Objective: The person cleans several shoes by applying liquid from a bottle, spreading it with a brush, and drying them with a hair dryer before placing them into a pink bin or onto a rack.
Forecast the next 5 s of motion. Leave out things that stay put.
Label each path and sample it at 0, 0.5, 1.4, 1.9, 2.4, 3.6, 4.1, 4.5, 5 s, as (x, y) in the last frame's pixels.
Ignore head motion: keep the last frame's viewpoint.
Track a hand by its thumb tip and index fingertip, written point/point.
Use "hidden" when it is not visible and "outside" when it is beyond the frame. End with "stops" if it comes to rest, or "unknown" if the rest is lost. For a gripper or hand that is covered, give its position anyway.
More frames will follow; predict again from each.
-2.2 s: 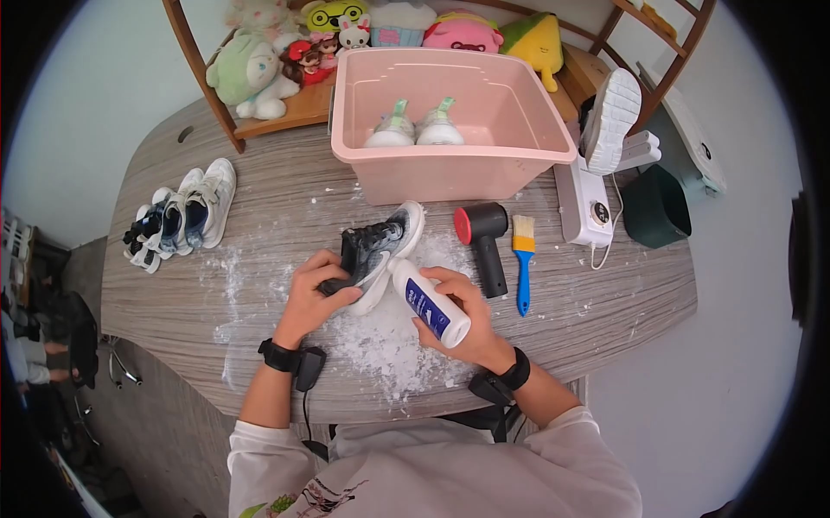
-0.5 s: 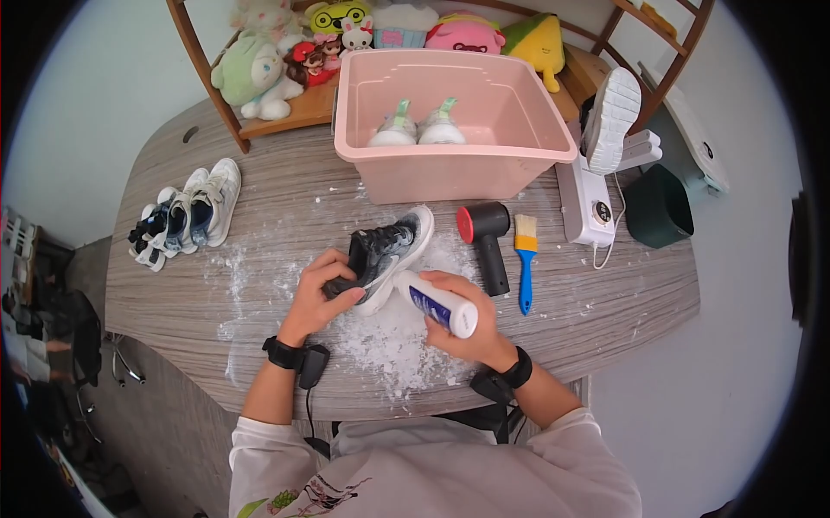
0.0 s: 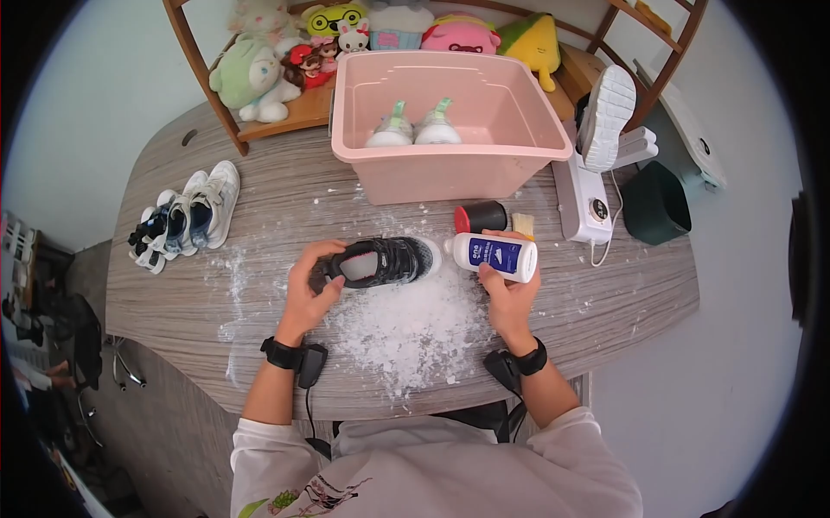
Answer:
black sneaker with white sole: (381, 262) (384, 274) (379, 328) (380, 332) (389, 356) (380, 314) stops
white bottle with blue label: (493, 255) (494, 263) (458, 263) (463, 259) (462, 260) (454, 286) (454, 292) (460, 294) (455, 289)
left hand: (347, 280)/(344, 257) (339, 265)/(336, 250) (359, 284)/(366, 274) (369, 291)/(377, 269) (385, 314)/(397, 303) (356, 277)/(358, 260) stops
right hand: (484, 265)/(501, 236) (488, 272)/(496, 244) (455, 276)/(468, 243) (468, 266)/(465, 241) (476, 254)/(455, 249) (452, 302)/(459, 263) (454, 309)/(454, 274) (466, 313)/(462, 273) (455, 304)/(461, 266)

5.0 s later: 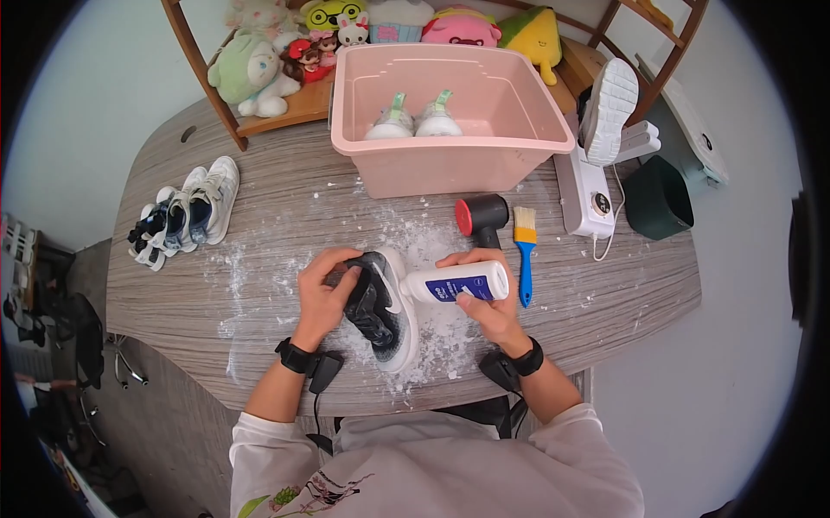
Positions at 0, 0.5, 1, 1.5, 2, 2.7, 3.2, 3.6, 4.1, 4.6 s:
black sneaker with white sole: (381, 308) (367, 284) (365, 282) (365, 280) (380, 267) (381, 266) (381, 267) (383, 265) (388, 256) (380, 252)
white bottle with blue label: (456, 284) (459, 285) (463, 288) (465, 305) (499, 275) (540, 220) (541, 215) (546, 218) (546, 237) (546, 237)
black and red hair dryer: (484, 223) (484, 223) (484, 223) (484, 223) (484, 223) (484, 223) (484, 223) (484, 223) (510, 206) (504, 202)
left hand: (356, 270)/(358, 254) (327, 255)/(327, 242) (323, 254)/(323, 242) (324, 253)/(322, 242) (329, 255)/(322, 242) (331, 255)/(324, 251) (357, 278)/(352, 244) (357, 293)/(361, 249) (372, 288)/(360, 253) (360, 276)/(345, 244)
right hand: (457, 298)/(462, 260) (459, 302)/(462, 262) (465, 307)/(461, 267) (470, 326)/(456, 289) (489, 276)/(488, 256) (524, 216)/(551, 215) (522, 210)/(553, 213) (534, 207)/(561, 202) (483, 259)/(505, 227) (497, 237)/(480, 228)

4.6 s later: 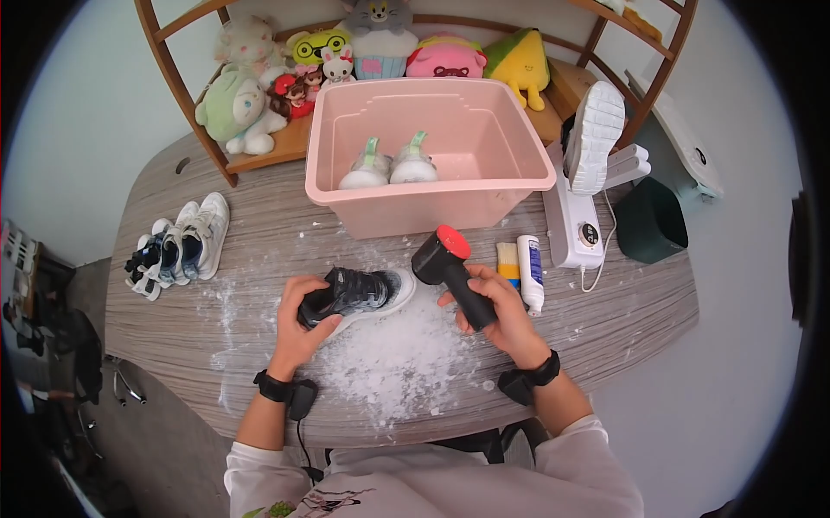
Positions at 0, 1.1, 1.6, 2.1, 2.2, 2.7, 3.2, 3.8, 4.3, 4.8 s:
black sneaker with white sole: (359, 295) (357, 288) (360, 289) (360, 282) (360, 283) (361, 284) (366, 286) (365, 289) (349, 278) (352, 293)
black and red hair dryer: (450, 272) (425, 279) (419, 286) (398, 317) (401, 320) (392, 334) (380, 367) (371, 380) (445, 271) (438, 271)
left hand: (340, 319)/(325, 287) (334, 316)/(322, 309) (348, 336)/(327, 327) (354, 338)/(337, 329) (354, 337)/(336, 328) (355, 339)/(338, 329) (346, 328)/(341, 325) (348, 329)/(341, 326) (342, 326)/(324, 317) (335, 325)/(329, 307)
right hand: (474, 280)/(458, 269) (444, 311)/(441, 274) (437, 319)/(440, 280) (426, 346)/(419, 309) (428, 349)/(419, 314) (428, 357)/(414, 325) (419, 383)/(399, 354) (413, 393)/(389, 369) (465, 300)/(462, 273) (464, 284)/(453, 273)

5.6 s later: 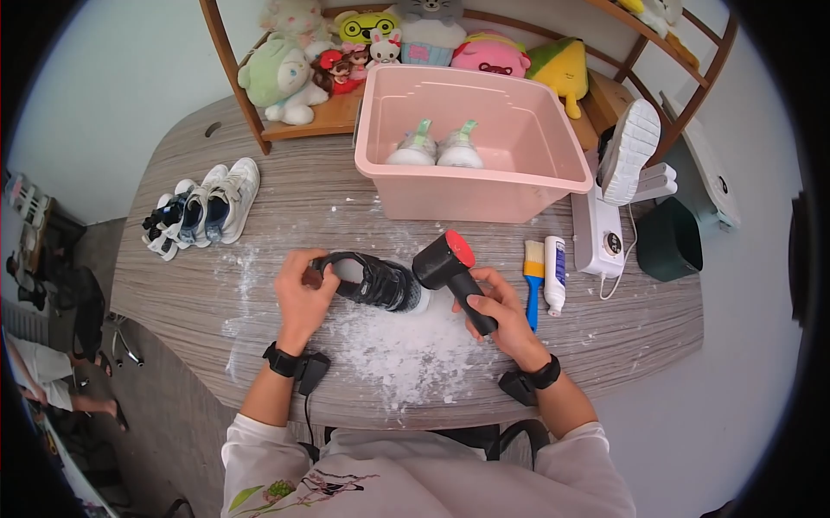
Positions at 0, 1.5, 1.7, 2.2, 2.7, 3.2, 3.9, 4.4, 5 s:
black sneaker with white sole: (373, 282) (386, 345) (383, 345) (383, 365) (380, 336) (377, 312) (388, 276) (395, 277) (399, 277)
black and red hair dryer: (453, 273) (436, 276) (439, 280) (439, 287) (446, 280) (448, 286) (505, 248) (509, 251) (514, 249)
left hand: (329, 268)/(324, 254) (372, 300)/(382, 287) (371, 299)/(381, 288) (378, 318)/(390, 311) (363, 291)/(370, 278) (345, 272)/(345, 261) (342, 267)/(334, 259) (371, 298)/(359, 251) (373, 305)/(364, 262)
right hand: (471, 298)/(465, 276) (457, 309)/(453, 278) (470, 298)/(464, 281) (478, 287)/(457, 286) (479, 293)/(462, 277) (475, 304)/(466, 286) (501, 287)/(515, 262) (497, 295)/(508, 267) (492, 288)/(512, 260)

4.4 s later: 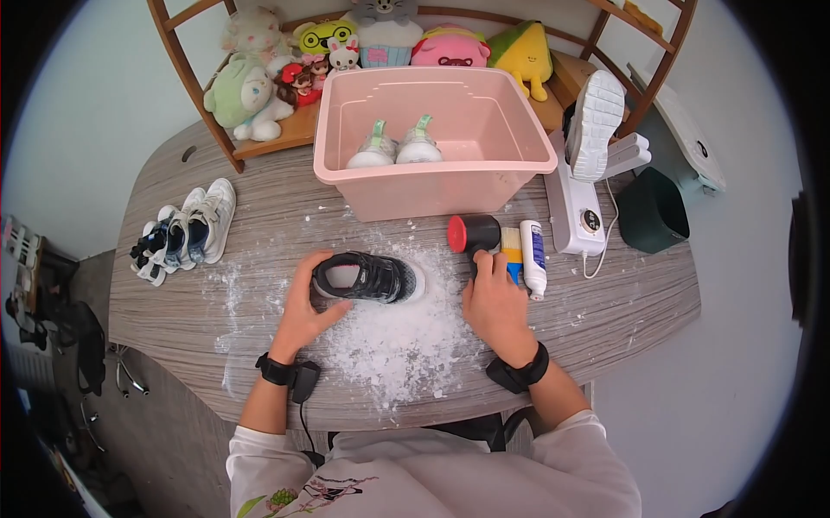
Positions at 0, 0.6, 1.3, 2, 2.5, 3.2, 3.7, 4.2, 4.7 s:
black sneaker with white sole: (368, 278) (373, 278) (374, 268) (362, 299) (451, 262) (673, 146) (646, 149) stops
left hand: (348, 301)/(331, 257) (351, 307)/(338, 267) (348, 309)/(336, 281) (324, 298)/(339, 301) (301, 273)/(313, 286) (307, 268)/(316, 279) (307, 268)/(317, 280) (310, 272)/(319, 280) (218, 244)/(206, 236)
right hand: (474, 285)/(481, 256) (468, 279)/(485, 249) (412, 302)/(436, 277) (377, 334)/(395, 301) (454, 308)/(482, 275) (674, 157)/(692, 159) (642, 160)/(660, 165) (625, 183)/(652, 172) (582, 253)/(589, 247)

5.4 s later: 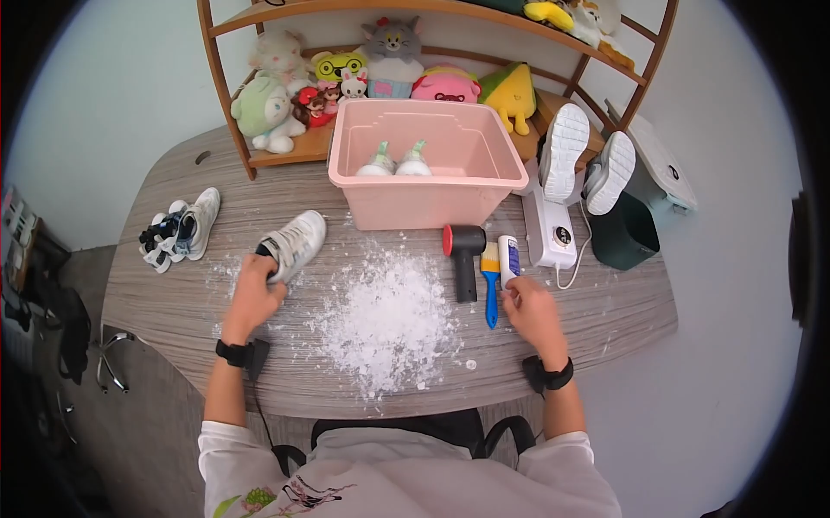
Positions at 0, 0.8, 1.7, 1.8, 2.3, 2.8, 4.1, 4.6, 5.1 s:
blue and yellow paintbrush: (490, 278) (500, 278) (390, 304) (373, 316) (386, 299) (396, 287) (374, 312) (392, 295) (403, 290)
white velcro sneaker: (292, 247) (371, 266) (362, 259) (362, 259) (364, 258) (364, 258) (364, 259) (365, 260) (362, 268)
left hand: (276, 285)/(273, 270) (355, 289)/(351, 268) (340, 276)/(343, 262) (340, 276)/(343, 262) (340, 278)/(342, 262) (340, 277)/(343, 262) (341, 278)/(343, 263) stops
right hand: (505, 296)/(511, 288) (495, 297)/(500, 276) (384, 323)/(380, 302) (370, 338)/(366, 311) (384, 312)/(380, 291) (391, 301)/(388, 281) (379, 321)/(371, 302) (393, 302)/(388, 289) (400, 296)/(399, 287)

